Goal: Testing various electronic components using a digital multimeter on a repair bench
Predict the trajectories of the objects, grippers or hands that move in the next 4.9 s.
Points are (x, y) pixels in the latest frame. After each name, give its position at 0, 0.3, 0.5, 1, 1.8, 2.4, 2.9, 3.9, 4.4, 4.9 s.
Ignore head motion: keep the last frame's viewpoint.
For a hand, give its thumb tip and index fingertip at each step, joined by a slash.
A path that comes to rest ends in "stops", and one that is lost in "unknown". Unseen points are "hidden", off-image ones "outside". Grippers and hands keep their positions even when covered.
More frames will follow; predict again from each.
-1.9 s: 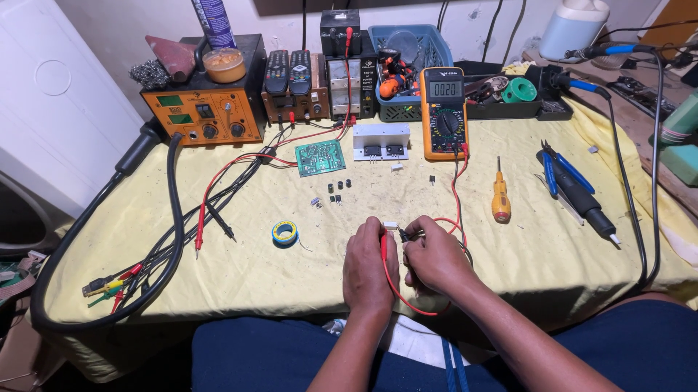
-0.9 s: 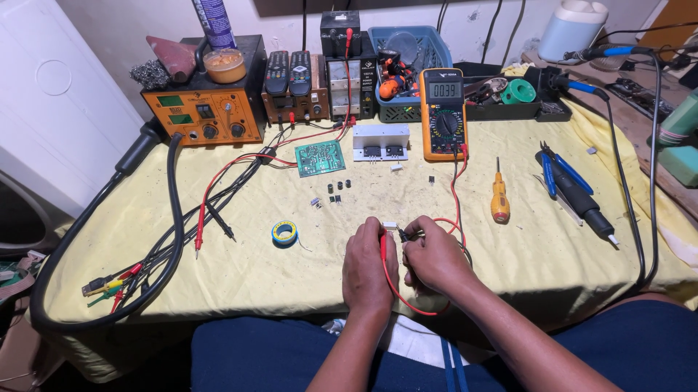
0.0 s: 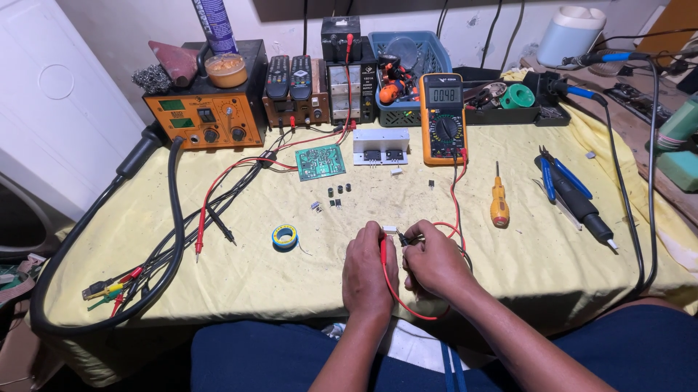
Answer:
black multimeter probe: (404, 241) (404, 240) (404, 241) (404, 241) (436, 221) (435, 245) (435, 245) (407, 242) stops
right hand: (402, 252)/(399, 243) (402, 253)/(401, 244) (403, 251)/(401, 244) (402, 253)/(401, 244) (436, 230)/(435, 221) (444, 133)/(455, 139) (445, 121)/(455, 134) (413, 250)/(411, 249) stops

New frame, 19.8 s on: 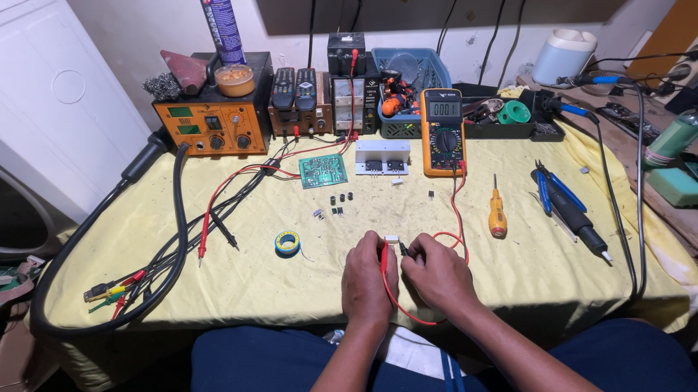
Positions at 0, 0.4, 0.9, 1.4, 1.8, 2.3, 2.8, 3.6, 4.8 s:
black multimeter probe: (405, 250) (406, 250) (404, 250) (406, 251) (415, 232) (396, 205) (406, 179) (449, 245) (414, 212)
white ceramic resistor: (390, 237) (390, 237) (390, 237) (390, 237) (390, 237) (381, 213) stops
white ceramic resistor: (397, 182) (397, 182) (397, 182) (397, 182) (397, 182) (397, 182) (397, 185) (437, 278) (388, 233)
right hand: (409, 260)/(415, 264) (412, 260)/(417, 264) (411, 260)/(415, 263) (412, 260)/(415, 264) (413, 241)/(413, 237) (385, 216)/(382, 210) (405, 191)/(400, 179) (442, 284)/(439, 283) (398, 218)/(401, 214)

